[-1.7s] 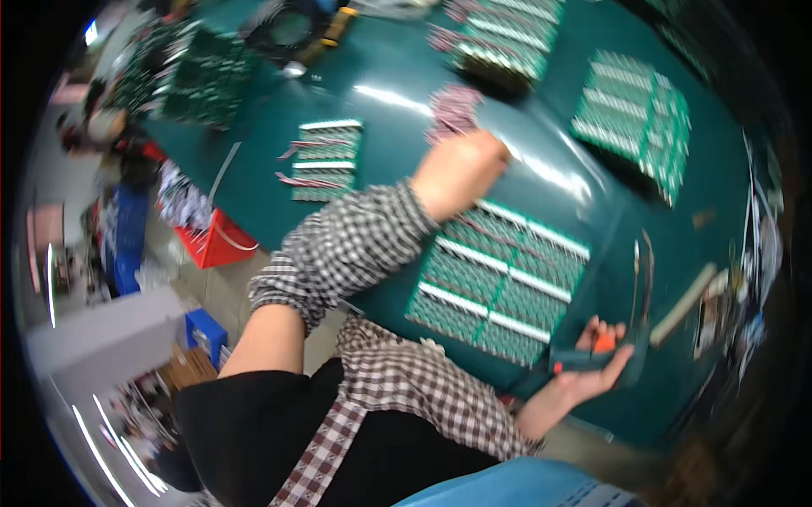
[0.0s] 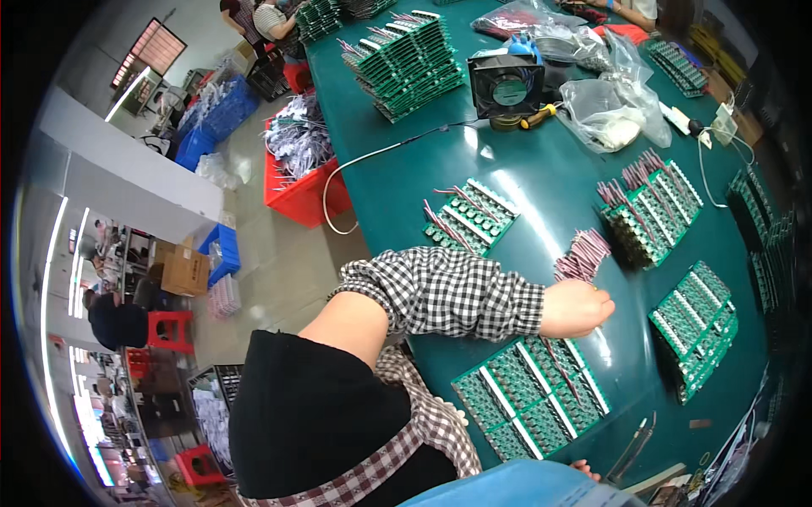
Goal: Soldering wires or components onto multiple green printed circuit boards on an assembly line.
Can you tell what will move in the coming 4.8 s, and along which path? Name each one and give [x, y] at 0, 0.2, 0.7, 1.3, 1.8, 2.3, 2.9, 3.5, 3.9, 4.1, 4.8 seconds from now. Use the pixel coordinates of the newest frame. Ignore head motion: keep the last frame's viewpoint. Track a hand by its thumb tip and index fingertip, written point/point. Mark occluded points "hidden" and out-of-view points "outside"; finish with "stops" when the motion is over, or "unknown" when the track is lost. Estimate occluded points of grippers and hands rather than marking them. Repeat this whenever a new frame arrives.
green soldering gun with orange trigger: [614, 474] [623, 472] [619, 476] [598, 490] [596, 493] [597, 492] outside outside outside outside outside
short red, white and black wire: hidden hidden hidden [606, 315] [600, 332] [598, 331] [602, 359] [590, 405] stops
left hand: [589, 324]/[593, 313] [597, 318]/[599, 310] [590, 324]/[593, 317] [601, 310]/[603, 304] [591, 328]/[597, 321] [597, 323]/[599, 317] [598, 361]/[595, 352] [589, 406]/[594, 402] [595, 404]/[596, 400] [590, 404]/[592, 401] [586, 400]/[590, 399]
right hand: [588, 496]/[590, 481] [597, 494]/[597, 478] [601, 494]/[603, 474] [596, 497]/[598, 478] [595, 499]/[597, 478] [596, 499]/[597, 479] outside outside outside outside outside/[570, 505]

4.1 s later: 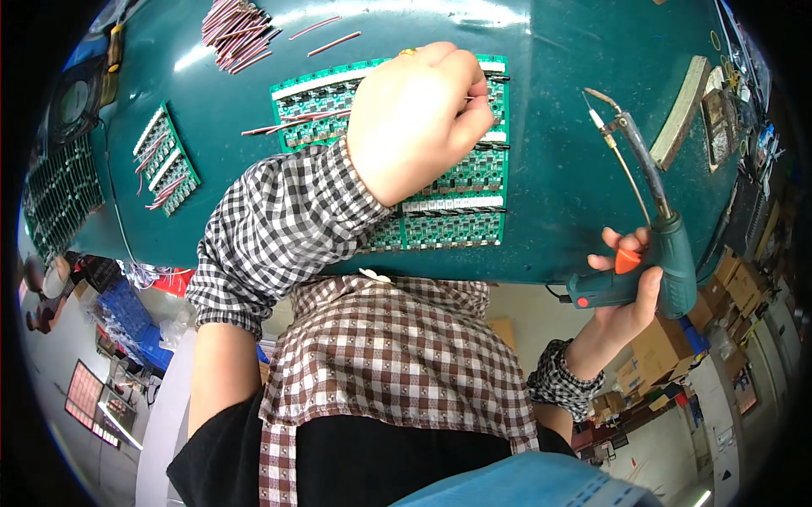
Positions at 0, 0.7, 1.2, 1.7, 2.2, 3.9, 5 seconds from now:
green soldering gun with orange trigger: [662, 247] [629, 241] [618, 239] [615, 240] stops
right hand: [657, 274]/[641, 226] [611, 267]/[607, 226] [590, 265]/[596, 225] [583, 267]/[593, 228] [578, 267]/[590, 228] [574, 271]/[586, 234] [573, 269]/[585, 234]

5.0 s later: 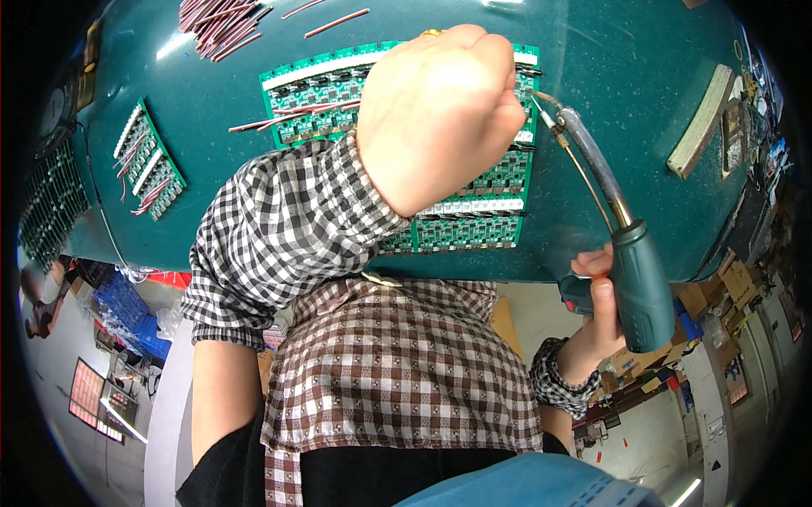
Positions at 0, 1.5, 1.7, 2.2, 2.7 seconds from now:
green soldering gun with orange trigger: [633, 256] [718, 375] [731, 276] [669, 277] [629, 265]
short red, white and black wire: hidden [465, 100] [447, 99] [494, 92] [503, 98]
left hand: [490, 87]/[489, 85] [476, 95]/[473, 89] [460, 95]/[455, 88] [493, 88]/[490, 85] [488, 91]/[489, 91]
right hand: [595, 278]/[606, 241] [711, 361]/[721, 338] [725, 259]/[727, 254] [661, 302]/[655, 253] [601, 294]/[603, 250]

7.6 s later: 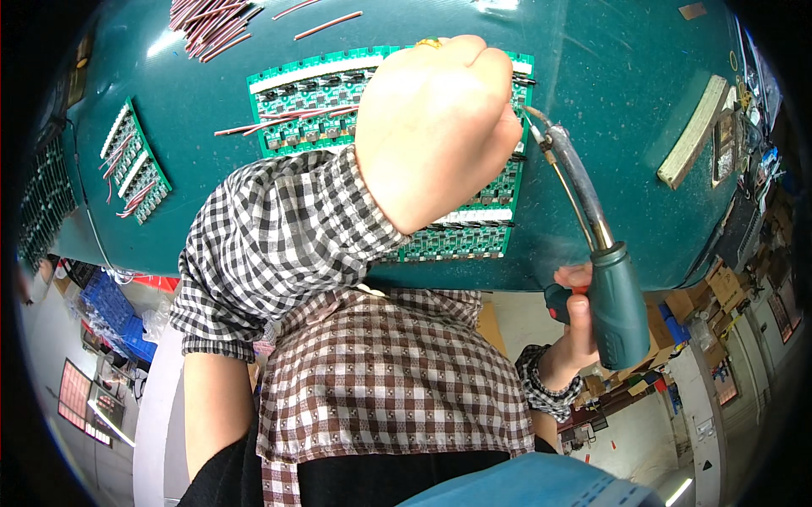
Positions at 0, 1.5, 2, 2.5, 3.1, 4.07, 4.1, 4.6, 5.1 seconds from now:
green soldering gun with orange trigger: [609, 269] [603, 266] [606, 268] [603, 266] [627, 270] [644, 245] [643, 245] stops
green circuit board panel with white connectors: [488, 193] [488, 193] [488, 193] [488, 193] [488, 193] [488, 193] [488, 193] [462, 165] [699, 205]
short red, white and black wire: hidden hidden hidden hidden hidden [487, 111] [487, 111] [487, 111] [698, 202]
right hand: [568, 295]/[578, 269] [558, 298]/[586, 260] [561, 297]/[585, 262] [558, 293]/[581, 260] [598, 298]/[597, 263] [649, 270]/[625, 230] [649, 269]/[625, 230] [645, 269]/[626, 233] [658, 262]/[642, 228]

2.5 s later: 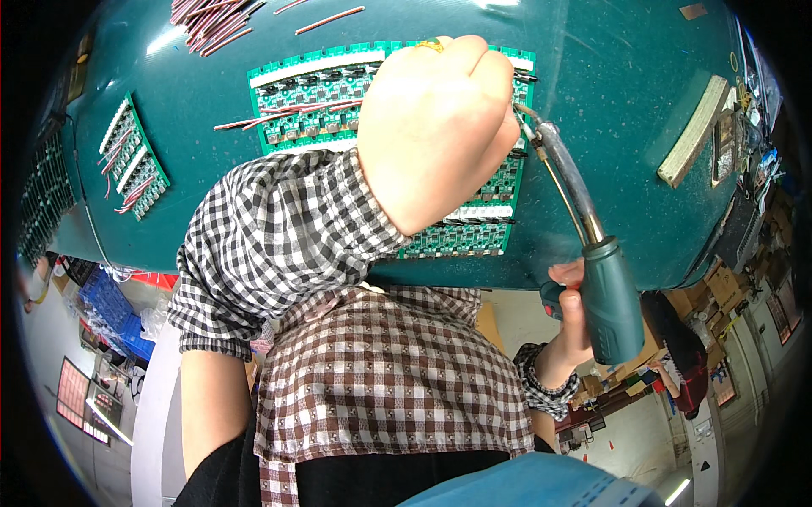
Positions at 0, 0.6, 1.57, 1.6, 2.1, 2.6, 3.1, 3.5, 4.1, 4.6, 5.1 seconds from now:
green soldering gun with orange trigger: [603, 264] [627, 268] [643, 244] [643, 244] [641, 249] [639, 249] [588, 228] [591, 221] [585, 239] [611, 239] [610, 240]
green circuit board panel with white connectors: [488, 190] [488, 190] [488, 190] [488, 190] [461, 162] [705, 207] hidden hidden [744, 410] [506, 130] [504, 136]
short red, white and black wire: hidden hidden [486, 107] [486, 107] [486, 107] [705, 204] hidden hidden hidden [507, 60] [525, 68]
left hand: [485, 101]/[488, 98] [482, 98]/[484, 95] [345, 141]/[344, 115] [333, 148]/[330, 122] [470, 81]/[461, 34] unknown
right hand: [557, 290]/[581, 258] [597, 296]/[597, 261] [648, 268]/[624, 229] [649, 268]/[625, 228] [645, 268]/[625, 231] [658, 261]/[642, 227] [642, 227]/[640, 198] [645, 222]/[645, 187] [651, 237]/[651, 197] [623, 254]/[604, 214] [617, 257]/[598, 219]

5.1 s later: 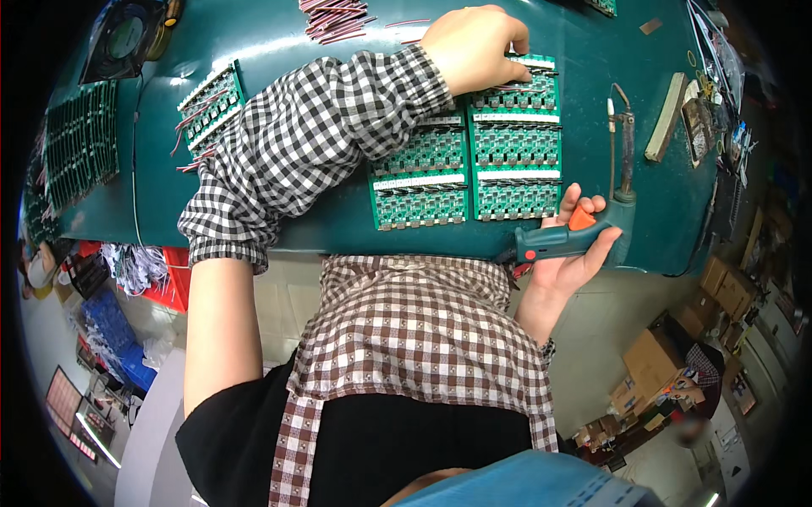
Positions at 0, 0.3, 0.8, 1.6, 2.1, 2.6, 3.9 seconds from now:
green soldering gun with orange trigger: [609, 222] [603, 222] [612, 230] [650, 203] [652, 228] [701, 237] [582, 248]
green circuit board panel with white connectors: [516, 139] [512, 142] [556, 140] stops
short red, white and black wire: [527, 88] [535, 90] [549, 95] stops
short red, white and black wire: [411, 42] [411, 42] [411, 42] [411, 42] [432, 41] [416, 135] [429, 138]
left hand: [521, 69]/[512, 49] [517, 71]/[511, 50] [462, 81]/[465, 39] [432, 136]/[439, 93] [420, 36]/[407, 32] [411, 131]/[403, 124] [439, 140]/[434, 131]
right hand: [618, 234]/[597, 207] [609, 233]/[587, 204] [615, 245]/[593, 209] [659, 210]/[636, 181] [658, 244]/[636, 215] [703, 272]/[679, 218] [568, 271]/[565, 236]

